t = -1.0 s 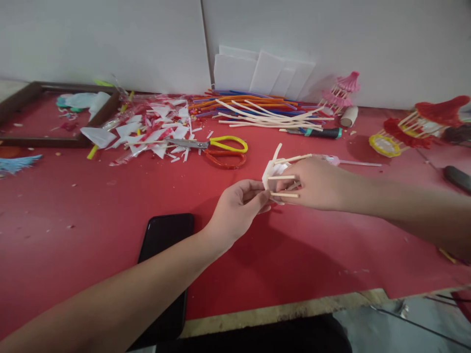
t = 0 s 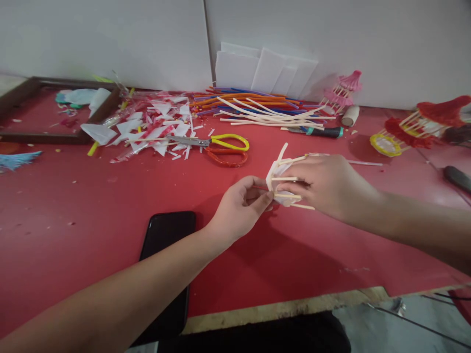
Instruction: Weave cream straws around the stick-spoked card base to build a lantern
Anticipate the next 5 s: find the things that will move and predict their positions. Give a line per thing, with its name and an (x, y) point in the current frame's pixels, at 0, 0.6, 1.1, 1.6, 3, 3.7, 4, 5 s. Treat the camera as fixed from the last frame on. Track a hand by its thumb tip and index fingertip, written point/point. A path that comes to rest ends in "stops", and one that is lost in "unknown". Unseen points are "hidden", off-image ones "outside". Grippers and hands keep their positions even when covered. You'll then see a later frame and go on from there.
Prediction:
white card lantern base with cream straw spokes: (280, 181) (287, 186) (288, 187) (291, 193) (286, 189) (283, 189) (285, 189) (291, 187)
left hand: (275, 194)/(270, 192) (282, 202)/(275, 195) (280, 202)/(279, 198) (285, 209)/(284, 205) (283, 204)/(280, 201) (279, 200)/(276, 196) (281, 206)/(278, 198) (285, 207)/(286, 194)
right hand: (281, 184)/(284, 190) (296, 187)/(285, 196) unknown

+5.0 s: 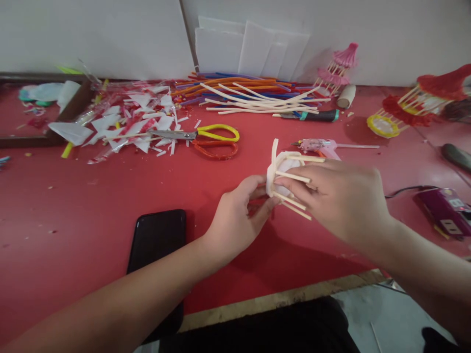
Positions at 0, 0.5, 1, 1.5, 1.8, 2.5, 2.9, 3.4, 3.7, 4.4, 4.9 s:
white card lantern base with cream straw spokes: (283, 177) (282, 178) (277, 182) (276, 185) (276, 185) (277, 183) (276, 181) (278, 185) stops
left hand: (277, 200)/(278, 185) (276, 193)/(279, 192) (271, 194)/(268, 195) (269, 195)/(267, 192) (267, 196)/(265, 193) (263, 192)/(264, 189) (261, 190)/(263, 185) (264, 194)/(266, 190) (267, 198)/(269, 194) (267, 198)/(265, 198) (264, 195)/(266, 194)
right hand: (288, 177)/(291, 184) (287, 180)/(286, 185) (280, 185)/(280, 189) (281, 183)/(277, 190) (283, 186)/(275, 189) (280, 200)/(273, 202) (280, 197)/(273, 200) (283, 194)/(287, 210) (283, 191)/(284, 203) (281, 192)/(284, 205) (281, 200)/(280, 207)

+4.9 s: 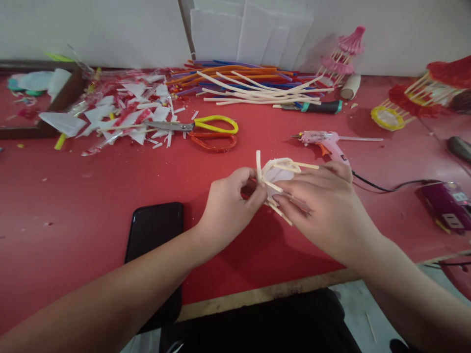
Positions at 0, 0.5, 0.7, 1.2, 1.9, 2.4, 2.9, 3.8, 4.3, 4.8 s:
white card lantern base with cream straw spokes: (277, 179) (281, 179) (281, 175) (276, 161) (276, 162) (275, 160) (275, 160) (275, 161) (261, 151) (262, 155)
pink hot glue gun: (324, 141) (324, 141) (324, 141) (324, 141) (324, 141) (324, 141) (324, 141) (324, 141) (325, 142) (343, 136)
left hand: (262, 188)/(264, 187) (264, 180)/(264, 180) (265, 176)/(262, 177) (263, 167)/(258, 171) (266, 170)/(258, 175) (271, 177)/(264, 179) (266, 175)/(265, 177) (265, 176)/(266, 178) (251, 161)/(251, 158) (247, 161)/(245, 155)
right hand: (279, 193)/(278, 200) (387, 140)/(354, 143) (352, 147)/(332, 145) (287, 177)/(282, 187) (276, 190)/(273, 186) (278, 190)/(269, 189) (280, 190)/(273, 185) (279, 191)/(270, 191) (331, 144)/(338, 143) unknown

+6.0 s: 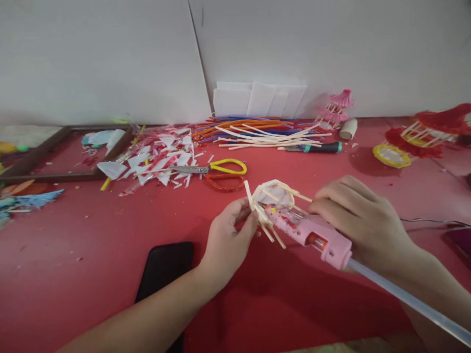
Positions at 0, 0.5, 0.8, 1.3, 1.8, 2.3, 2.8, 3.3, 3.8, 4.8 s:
pink hot glue gun: (311, 231) (309, 229) (310, 226) (310, 221) (312, 215) (315, 212) (307, 209) (308, 209) (341, 156) (321, 184)
left hand: (261, 211)/(262, 203) (263, 211)/(263, 203) (264, 212)/(264, 204) (262, 212)/(262, 204) (262, 212)/(262, 205) (259, 211)/(262, 202) (256, 210)/(258, 200) (255, 209)/(257, 199) (253, 203)/(250, 199) (262, 214)/(261, 205)
right hand: (313, 219)/(318, 225) (310, 223)/(317, 228) (312, 221)/(320, 228) (319, 218)/(320, 225) (323, 213)/(328, 223) (329, 212)/(332, 222) (315, 211)/(314, 209) (317, 212)/(312, 208) (327, 171)/(336, 178) (278, 218)/(274, 216)

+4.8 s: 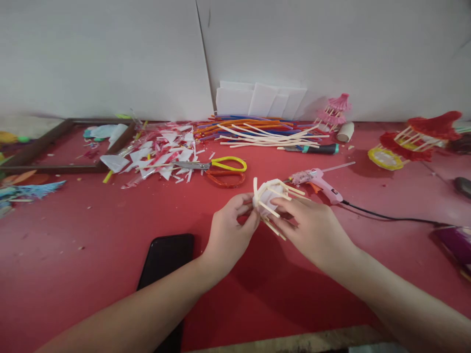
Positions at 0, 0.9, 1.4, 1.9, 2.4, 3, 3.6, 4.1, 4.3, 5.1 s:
left hand: (260, 209)/(260, 201) (263, 215)/(261, 211) (258, 215)/(259, 209) (258, 215)/(259, 210) (254, 214)/(262, 211) (263, 214)/(273, 205) (255, 213)/(264, 219) (264, 217)/(270, 220) (263, 218)/(270, 220) (261, 215)/(264, 222)
right hand: (275, 213)/(272, 211) (273, 207)/(273, 208) (271, 207)/(262, 206) (270, 205)/(262, 200) (271, 208)/(257, 208) (276, 211)/(268, 220) (276, 212)/(259, 213) (277, 204)/(272, 204) (273, 207)/(271, 212) (274, 216)/(269, 197)

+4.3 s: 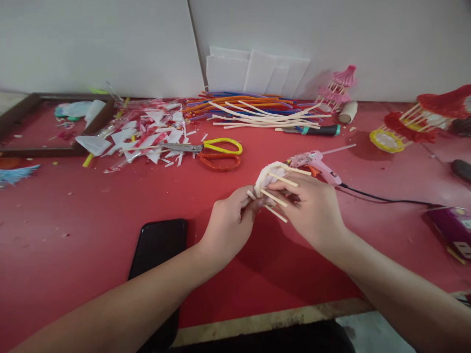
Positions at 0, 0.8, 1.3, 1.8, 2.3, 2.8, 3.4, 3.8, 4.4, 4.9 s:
white card lantern base with cream straw spokes: (271, 181) (268, 184) (267, 178) (267, 180) (271, 188) (266, 184) (262, 179) (262, 180) (264, 188) (265, 190)
left hand: (258, 202)/(265, 204) (256, 199)/(259, 207) (254, 197)/(256, 189) (253, 195)/(253, 183) (257, 190)/(255, 185) (251, 185)/(249, 179) (249, 184)/(247, 178) (249, 184)/(244, 176) (251, 195)/(253, 184) (253, 195)/(252, 186)
right hand: (268, 191)/(266, 196) (270, 200)/(265, 180) (280, 207)/(259, 192) (296, 208)/(267, 203) (314, 159)/(304, 148) (298, 158)/(272, 171) (299, 170)/(277, 165) (294, 172)/(274, 169) (271, 212)/(260, 200) (260, 221)/(261, 200)

